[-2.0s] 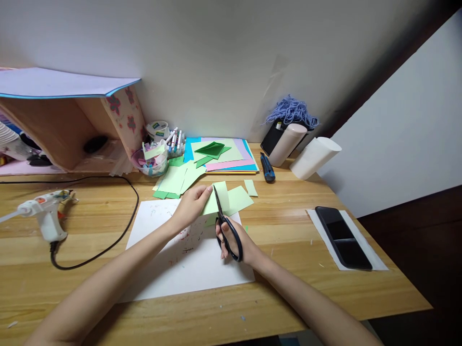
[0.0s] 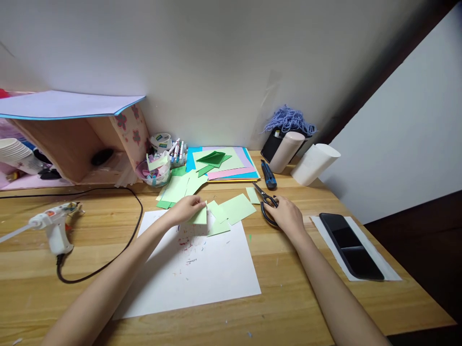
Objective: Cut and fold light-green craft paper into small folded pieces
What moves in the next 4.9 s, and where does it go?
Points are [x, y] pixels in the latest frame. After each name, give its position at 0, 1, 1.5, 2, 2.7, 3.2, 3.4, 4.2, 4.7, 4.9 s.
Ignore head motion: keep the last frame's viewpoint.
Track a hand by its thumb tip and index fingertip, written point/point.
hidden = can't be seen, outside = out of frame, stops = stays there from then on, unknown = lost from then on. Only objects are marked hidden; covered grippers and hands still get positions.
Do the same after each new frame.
black-handled scissors: [266, 205] [282, 206] stops
folded light-green paper triangle: [199, 216] [190, 229] stops
light-green paper sheet: [238, 209] [238, 209] [244, 204] [250, 208] [252, 215] [256, 216] [248, 225] [249, 225] [251, 225] [253, 227]
light-green paper strip: [216, 210] [189, 183] hidden hidden hidden hidden hidden hidden hidden hidden
left hand: [206, 202]/[202, 210] [189, 187]/[182, 182] [200, 196]/[196, 186] [201, 198]/[199, 189] [201, 198]/[202, 191] [219, 207]/[226, 201] [233, 213]/[237, 207] [228, 223]/[234, 211] stops
right hand: [265, 203]/[271, 205] [247, 208]/[254, 208] [251, 204]/[256, 201] [261, 201]/[260, 205] [256, 203]/[253, 206] [258, 201]/[248, 193] [251, 207]/[241, 199] [247, 208]/[244, 206] stops

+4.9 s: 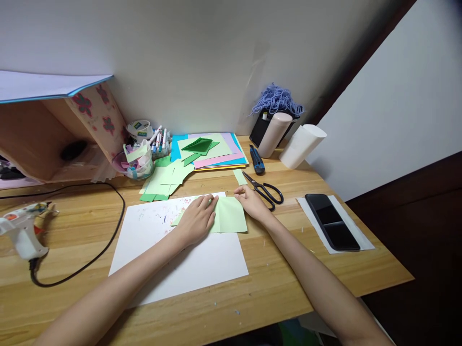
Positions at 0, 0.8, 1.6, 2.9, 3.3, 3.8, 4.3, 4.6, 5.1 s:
light-green paper sheet: [231, 215] [229, 207] [230, 209] [215, 209] [212, 208] [211, 213] [218, 225] stops
left hand: [216, 213]/[220, 198] [212, 209]/[215, 194] [213, 212]/[216, 194] [208, 200]/[212, 207] [207, 198]/[215, 203] [212, 206]/[209, 214] [218, 214]/[214, 220] [217, 212]/[213, 220] [217, 211]/[210, 221]
right hand: [236, 195]/[235, 194] [234, 197]/[235, 189] [233, 212]/[235, 202] [226, 208]/[213, 198] [223, 210]/[209, 201] [217, 214]/[210, 204] [220, 204]/[223, 206] stops

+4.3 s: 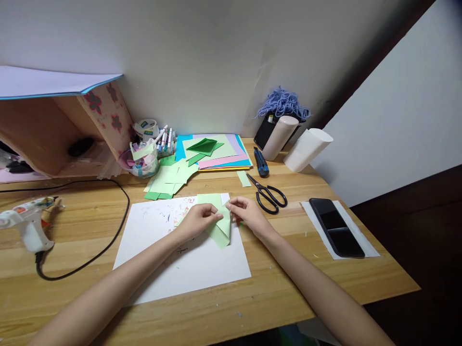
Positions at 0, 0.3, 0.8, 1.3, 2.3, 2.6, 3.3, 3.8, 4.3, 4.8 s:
left hand: [223, 214]/[218, 220] [222, 213]/[217, 221] [222, 211]/[214, 221] [223, 215]/[214, 224] [222, 213]/[212, 222] [222, 211]/[217, 216] [221, 212]/[216, 216] [221, 210]/[211, 219] [212, 199]/[215, 206] [202, 190]/[205, 189]
right hand: [225, 205]/[227, 206] [224, 206]/[227, 209] [223, 204]/[228, 209] [225, 204]/[224, 204] [222, 212]/[227, 212] [220, 220]/[227, 221] [215, 223]/[222, 229] [215, 222]/[222, 227] [216, 222]/[221, 225] [223, 216]/[223, 219]

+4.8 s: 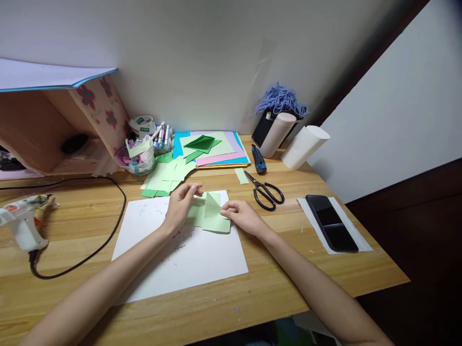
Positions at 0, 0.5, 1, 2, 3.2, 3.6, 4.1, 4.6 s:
light-green paper sheet: [215, 215] [216, 212] [218, 213] [218, 206] [209, 213] [209, 209] [222, 217] [223, 221]
left hand: [200, 187]/[203, 186] [208, 196]/[202, 184] [218, 214]/[215, 198] [216, 207]/[211, 195] [216, 204]/[213, 209] [204, 188]/[204, 191] [215, 216]/[214, 216] [220, 215]/[204, 224]
right hand: [220, 213]/[221, 216] [224, 208]/[225, 214] [226, 209]/[225, 215] [224, 206]/[224, 210] [217, 214]/[216, 217] [221, 212]/[221, 215] [230, 202]/[228, 207] [226, 208]/[222, 211]

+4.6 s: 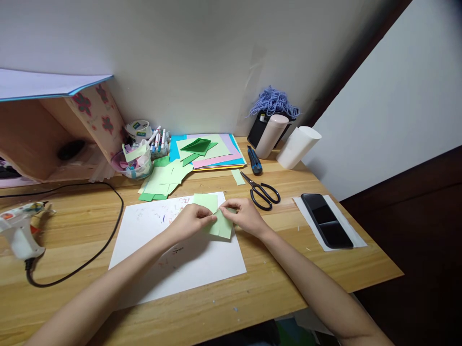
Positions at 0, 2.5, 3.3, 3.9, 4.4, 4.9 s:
black-handled scissors: [260, 191] [260, 191] [253, 188] [228, 215] stops
light-green paper sheet: [220, 222] [230, 206] [204, 166] [210, 169] [214, 172] [213, 173]
left hand: [217, 217]/[201, 226] [225, 194]/[223, 189] [203, 174]/[199, 182] [208, 177]/[207, 182] [210, 180]/[209, 188] [211, 179]/[209, 188]
right hand: [223, 210]/[219, 213] [236, 191]/[235, 195] [251, 192]/[256, 193] [232, 203]/[219, 221] [233, 202]/[220, 220] [231, 202]/[223, 219]

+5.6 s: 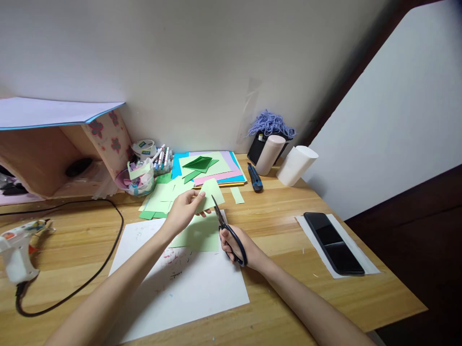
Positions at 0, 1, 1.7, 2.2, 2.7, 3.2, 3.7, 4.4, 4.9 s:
black-handled scissors: [227, 234] [227, 239] [228, 235] [229, 235] [240, 221] [248, 212] [252, 211] stops
light-green paper sheet: [210, 195] [216, 209] [217, 212] [217, 214] [180, 223] hidden hidden [167, 228] [167, 228]
light-green paper square: [204, 234] [204, 234] [204, 234] [204, 234] [204, 234] [204, 234] [223, 223] stops
light-green paper strip: hidden hidden [226, 205] [227, 207] [215, 203] stops
left hand: [207, 192]/[206, 201] [213, 200]/[204, 214] [218, 204]/[214, 219] [219, 206]/[215, 220] [194, 218]/[180, 222] [199, 221]/[200, 214] [212, 207]/[208, 207] [218, 210]/[214, 221] [220, 210]/[214, 220]

